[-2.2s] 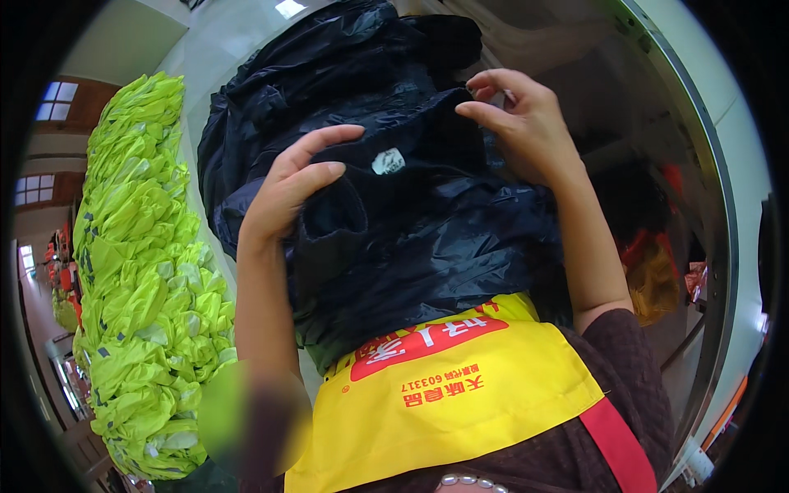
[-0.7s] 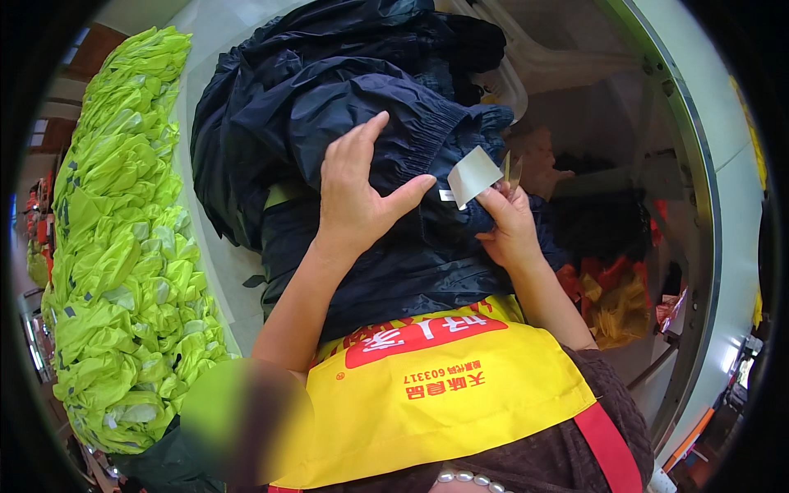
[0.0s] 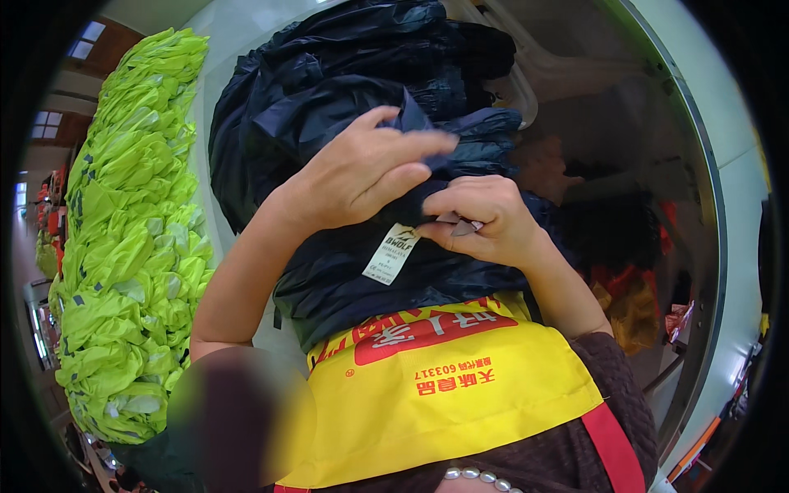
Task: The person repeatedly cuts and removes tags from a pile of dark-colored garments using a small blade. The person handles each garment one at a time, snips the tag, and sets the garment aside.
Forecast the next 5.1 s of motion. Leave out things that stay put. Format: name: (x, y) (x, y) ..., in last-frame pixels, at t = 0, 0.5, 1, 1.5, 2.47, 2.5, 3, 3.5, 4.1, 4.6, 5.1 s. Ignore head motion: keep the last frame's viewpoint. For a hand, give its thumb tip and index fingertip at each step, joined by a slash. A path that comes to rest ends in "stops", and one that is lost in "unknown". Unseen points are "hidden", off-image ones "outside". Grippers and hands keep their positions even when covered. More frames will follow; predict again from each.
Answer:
metal thread snips: (459, 224) (438, 231) (525, 83) (467, 110) (497, 89) (491, 89) (432, 129) (461, 144) (550, 115) (461, 187) (461, 189)
navy trousers with white tag: (364, 142) (350, 182) (348, 213) (349, 199) (363, 202) (363, 202) (332, 191) (329, 186) (343, 192) stops
left hand: (428, 193)/(445, 141) (370, 253)/(388, 215) (365, 300)/(350, 287) (461, 240)/(433, 186) (438, 274)/(436, 256) (439, 274)/(436, 256) (442, 218)/(442, 196) (438, 192)/(429, 197) (427, 201)/(430, 198) (435, 204)/(434, 203) (438, 207)/(440, 201)
right hand: (427, 233)/(425, 217) (432, 243)/(425, 221) (487, 97)/(487, 98) (435, 122)/(454, 114) (464, 100)/(468, 100) (461, 102)/(465, 101) (418, 158)/(422, 158) (440, 175)/(414, 160) (525, 122)/(496, 99) (474, 206)/(461, 179) (472, 204)/(462, 191)

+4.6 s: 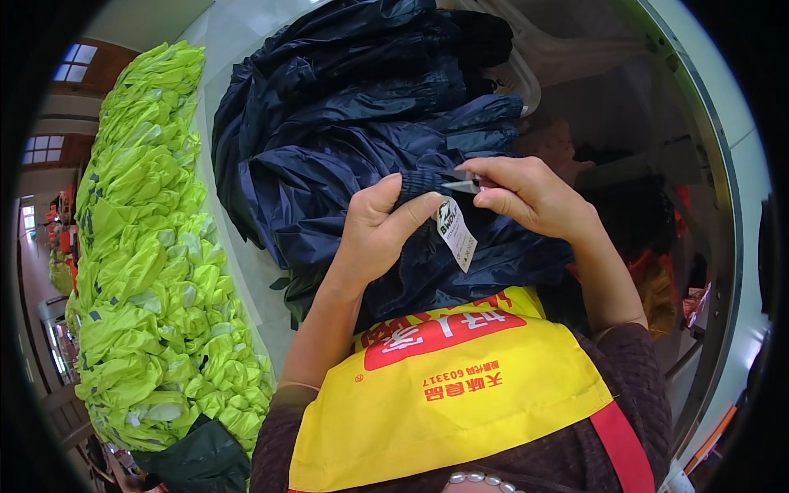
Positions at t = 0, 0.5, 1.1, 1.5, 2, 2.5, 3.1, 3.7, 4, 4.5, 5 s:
metal thread snips: (461, 182) (462, 184) (462, 182) (447, 193) (473, 159) (500, 130) (463, 191) (457, 185) (450, 136) (508, 89) (363, 327)
navy trousers with white tag: (339, 197) (340, 197) (346, 197) (347, 196) (344, 197) (340, 197) (338, 199) (341, 199) (338, 200) (328, 210) (273, 217)
left hand: (435, 203)/(434, 201) (438, 206)/(441, 199) (449, 216)/(451, 207) (452, 225)/(454, 213) (448, 227)/(448, 218) (440, 221)/(441, 215) (439, 214)/(423, 221) (446, 212)/(441, 214) (443, 227)/(438, 225) (355, 249)/(345, 232) (261, 224)/(311, 196)
right hand: (476, 202)/(462, 173) (474, 200)/(463, 186) (473, 195)/(463, 187) (462, 205)/(455, 194) (483, 165)/(464, 174) (476, 152)/(475, 154) (472, 207)/(485, 182) (465, 201)/(474, 183) (436, 176)/(433, 156) (466, 133)/(461, 108) (372, 319)/(342, 318)

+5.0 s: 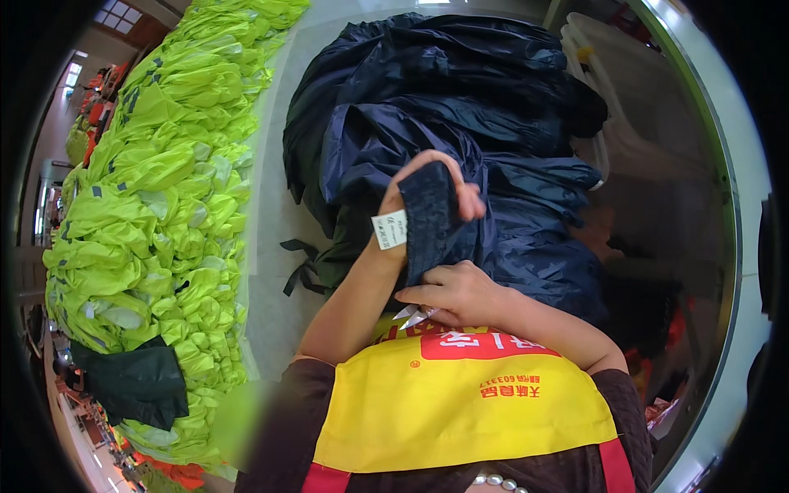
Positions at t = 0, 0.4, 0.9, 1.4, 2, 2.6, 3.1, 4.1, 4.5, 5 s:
metal thread snips: (415, 314) (527, 262) (570, 186) (556, 193) (618, 162) (571, 230) (655, 238) (641, 252) (636, 251) (640, 230)
navy trousers with white tag: (394, 173) (414, 178) (414, 185) (418, 182) (482, 203) (488, 212) (506, 207) (523, 234) (518, 233) (519, 224)
left hand: (410, 171)/(456, 173) (469, 204)/(484, 183) (490, 238)/(483, 152) (489, 228)/(486, 162) (455, 195)/(452, 156) (453, 208)/(450, 183) (380, 213)/(413, 190) (479, 247)/(477, 222) (458, 230)/(447, 231) (444, 181)/(443, 201)
right hand: (424, 309)/(401, 298) (492, 277)/(483, 245) (531, 203)/(527, 200) (515, 212)/(517, 211) (596, 164)/(596, 155) (565, 230)/(565, 251) (640, 243)/(635, 230) (632, 251)/(619, 241) (621, 257)/(610, 241) (615, 234)/(612, 217)

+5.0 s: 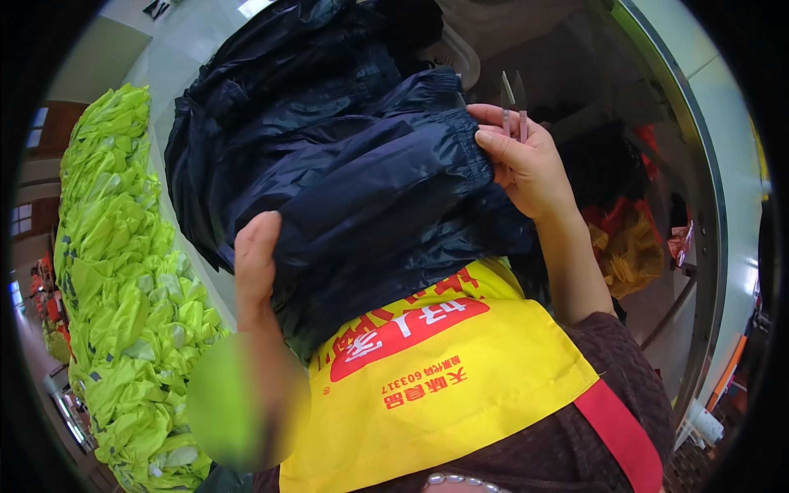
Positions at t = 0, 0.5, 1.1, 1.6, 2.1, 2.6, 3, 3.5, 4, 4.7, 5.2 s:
metal thread snips: (513, 105) (485, 105) (458, 253) (491, 140) (511, 96) (568, 71) (482, 110) (417, 148) (487, 92) (487, 88) (589, 157)
navy trousers with white tag: (376, 191) (302, 244) (304, 249) (337, 227) (343, 223) (315, 247) (326, 225) (384, 247) stops
navy trousers with white tag: hidden hidden hidden hidden hidden hidden hidden (368, 126) (358, 163) (372, 131) (365, 147)
left hand: (273, 213)/(288, 228) (264, 213)/(296, 229) (287, 162)/(265, 124) (357, 197)/(377, 179) (318, 120)/(319, 134) (328, 180)/(303, 193) (455, 217)/(435, 225) (346, 135)/(341, 134) (361, 283)/(348, 276) (369, 191)/(357, 131) (332, 138)/(342, 113)
right hand: (479, 132)/(472, 113) (461, 136)/(455, 120) (460, 284)/(450, 275) (473, 154)/(482, 155) (494, 114)/(490, 115) (535, 88)/(528, 85) (363, 132)/(355, 127) (410, 155)/(402, 156) (472, 92)/(461, 90) (451, 112)/(452, 104) (513, 164)/(523, 126)

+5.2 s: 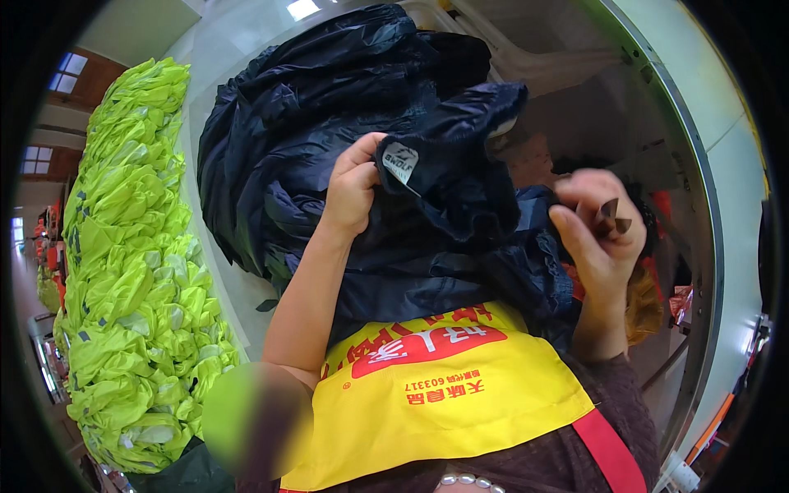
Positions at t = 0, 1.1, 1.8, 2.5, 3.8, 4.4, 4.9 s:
metal thread snips: (610, 222) (456, 147) (464, 219) (394, 165) (389, 161) (421, 190) (447, 182)
navy trousers with white tag: (413, 179) (358, 213) (336, 218) (328, 220) (314, 225) (322, 219) (330, 218)
left hand: (383, 165)/(397, 143) (405, 263)/(425, 241) (319, 195)/(329, 192) (419, 259)/(425, 245) (417, 239)/(413, 224) (419, 241)/(412, 229) (424, 243)/(408, 235)
right hand: (546, 220)/(560, 189) (438, 172)/(463, 158) (454, 220)/(442, 201) (410, 165)/(367, 166) (370, 178)/(370, 194) (390, 232)/(373, 207) (398, 203)/(393, 201)

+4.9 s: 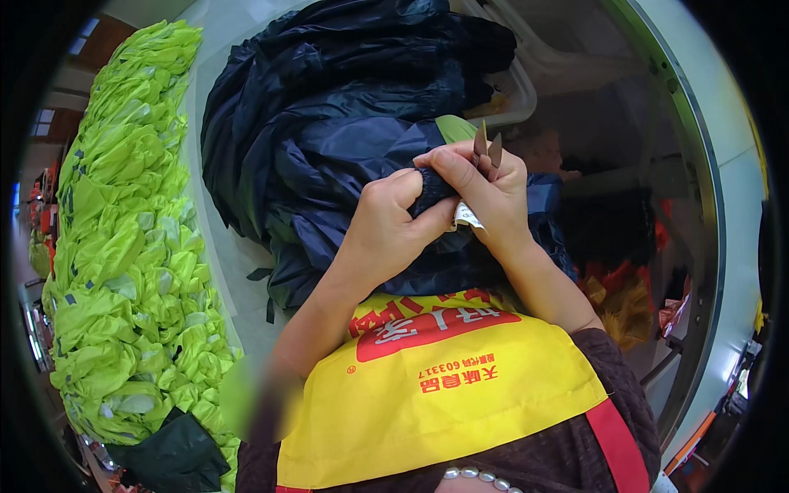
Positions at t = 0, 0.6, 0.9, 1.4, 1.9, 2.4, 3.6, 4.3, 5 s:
metal thread snips: (487, 148) (477, 173) (459, 176) (456, 178) (452, 182) (471, 158) (541, 96) (439, 197) (439, 187)
left hand: (453, 209)/(436, 200) (446, 202)/(439, 195) (450, 208)/(446, 189) (454, 214)/(452, 198) (458, 223)/(458, 207) (454, 222)/(453, 208) (444, 215)/(441, 209) (448, 229)/(449, 213) (449, 226)/(450, 208)
right hand: (435, 162)/(428, 160) (492, 180)/(482, 173) (474, 192)/(470, 179) (469, 188)/(471, 191) (470, 196)/(472, 183) (482, 173)/(481, 180) (512, 107)/(505, 117) (451, 213)/(468, 189) (448, 203)/(468, 180)

